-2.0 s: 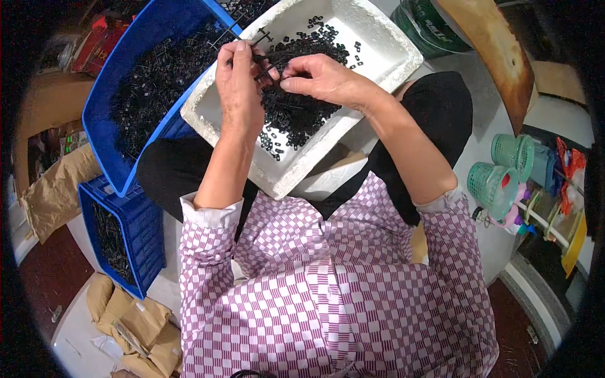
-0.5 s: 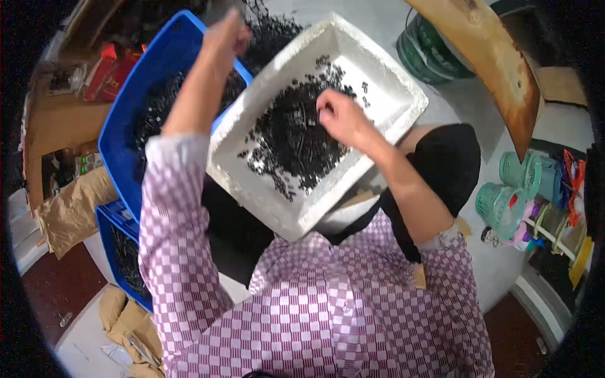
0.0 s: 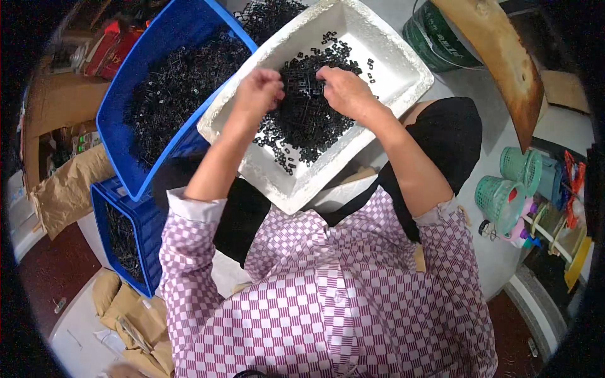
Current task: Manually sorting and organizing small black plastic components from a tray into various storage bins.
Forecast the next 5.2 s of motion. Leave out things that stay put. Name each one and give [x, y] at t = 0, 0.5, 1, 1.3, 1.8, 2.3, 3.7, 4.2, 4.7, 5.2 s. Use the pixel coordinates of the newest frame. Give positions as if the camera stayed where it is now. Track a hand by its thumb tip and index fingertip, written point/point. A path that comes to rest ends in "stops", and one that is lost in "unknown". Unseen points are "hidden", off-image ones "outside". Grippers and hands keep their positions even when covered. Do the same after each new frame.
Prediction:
black plastic sprue with small parts: hidden [308, 95] [322, 58] [306, 77] [275, 87] [284, 82] [316, 96] [302, 90] [309, 89] [321, 103]
left hand: [280, 82]/[279, 78] [297, 84]/[295, 79] [280, 85]/[277, 80] [289, 74]/[305, 80] [267, 70]/[279, 73] [274, 70]/[288, 71] [315, 89]/[319, 100] [307, 87]/[310, 96] [312, 85]/[315, 93] [326, 101]/[328, 112]
right hand: [329, 86]/[323, 77] [306, 87]/[306, 82] [341, 50]/[341, 52] [334, 67]/[335, 61] [355, 42]/[344, 47] [315, 66]/[313, 77] [366, 23]/[357, 34] [311, 70]/[312, 79] [315, 68]/[311, 76] [340, 52]/[340, 51]

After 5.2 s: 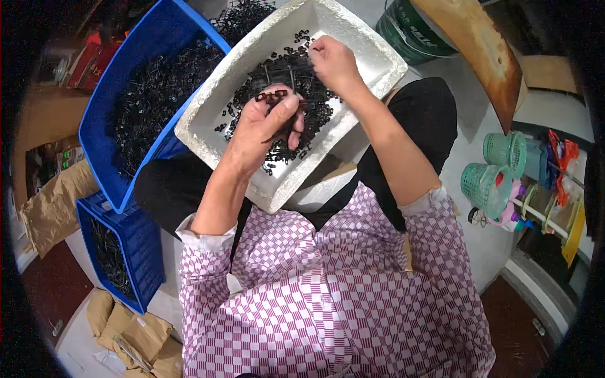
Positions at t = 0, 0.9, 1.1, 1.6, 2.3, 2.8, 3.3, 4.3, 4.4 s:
black plastic sprue with small parts: [291, 99] [302, 102] [266, 87] [258, 81] [241, 81] [251, 77] [273, 71] [227, 83] [229, 82]
left hand: [296, 96]/[299, 107] [299, 86]/[304, 103] [263, 70]/[275, 82] [252, 64]/[261, 67] [221, 61]/[234, 66] [241, 59]/[251, 62] [284, 79]/[280, 72] [204, 66]/[215, 69] [205, 65]/[217, 68]
right hand: [310, 50]/[311, 49] [329, 33]/[325, 36] [310, 44]/[303, 45] [267, 72]/[265, 75] [281, 73]/[275, 75] [274, 88]/[273, 88] [275, 88]/[276, 88] [267, 90]/[262, 86] [268, 92]/[264, 85]

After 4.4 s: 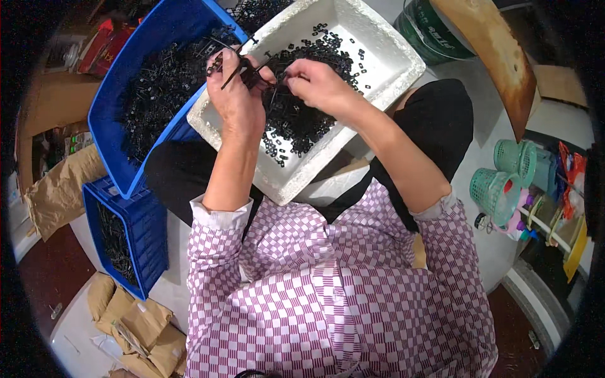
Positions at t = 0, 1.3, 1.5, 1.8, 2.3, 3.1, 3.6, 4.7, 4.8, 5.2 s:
black plastic sprue with small parts: hidden [310, 60] [302, 25] [281, 53] [257, 66] [280, 59] [292, 71] [294, 78] [295, 78] [309, 96]
left hand: [227, 50]/[239, 54] [258, 49]/[266, 54] [300, 74]/[302, 70] [262, 49]/[272, 48] [241, 55]/[246, 61] [259, 54]/[272, 53] [279, 67]/[291, 68] [287, 73]/[294, 78] [290, 72]/[295, 78] [306, 81]/[309, 87]
right hand: [288, 81]/[285, 75] [345, 38]/[339, 39] [352, 25]/[345, 26] [315, 56]/[314, 56] [294, 68]/[293, 65] [319, 39]/[314, 50] [316, 33]/[306, 50] [303, 53]/[296, 59] [299, 55]/[294, 60] [330, 40]/[336, 38]

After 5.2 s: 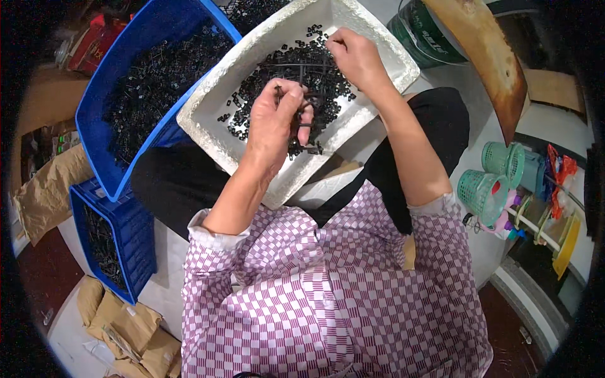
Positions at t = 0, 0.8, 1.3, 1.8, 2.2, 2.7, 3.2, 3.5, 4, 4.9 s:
black plastic sprue with small parts: [302, 99] [294, 85] [275, 66] [287, 59] [253, 66] [259, 63] [254, 69] [261, 64] [230, 76] [268, 18]
left hand: [300, 84]/[302, 90] [283, 71]/[291, 77] [267, 58]/[272, 62] [287, 60]/[289, 64] [243, 58]/[250, 62] [248, 54]/[254, 59] [243, 56]/[248, 60] [255, 56]/[259, 60] [212, 66]/[218, 66] [257, 1]/[259, 8]
right hand: [325, 42]/[330, 40] [333, 31]/[323, 36] [282, 74]/[279, 71] [296, 58]/[297, 55] [299, 63]/[294, 64] [283, 82]/[282, 85] [288, 69]/[288, 78] [286, 75]/[287, 81] [285, 83]/[281, 86] [324, 79]/[321, 74]

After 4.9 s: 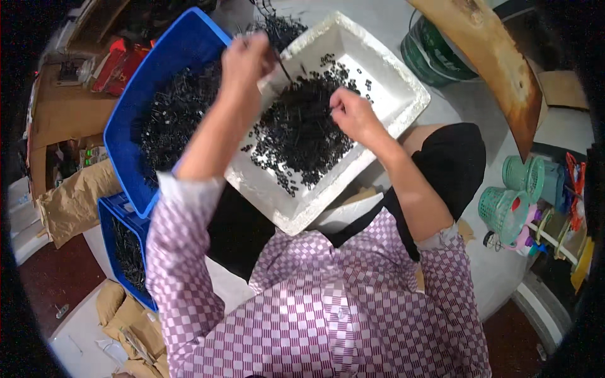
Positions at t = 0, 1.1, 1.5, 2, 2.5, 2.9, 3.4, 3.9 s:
black plastic sprue with small parts: hidden [292, 99] [291, 101] [302, 104] [310, 97] [312, 99] [319, 65] [302, 105]
left hand: [261, 36]/[264, 42] [277, 104]/[274, 101] [270, 99]/[271, 98] [293, 108]/[290, 102] [289, 101]/[281, 88] [302, 108]/[292, 101] [286, 114]/[274, 112] [303, 102]/[318, 99]
right hand: [335, 107]/[332, 102] [311, 162]/[311, 156] [331, 99]/[323, 96] [301, 96]/[298, 95] [312, 87]/[309, 83] [313, 97]/[312, 86] [322, 84]/[316, 81] [307, 101]/[303, 98]

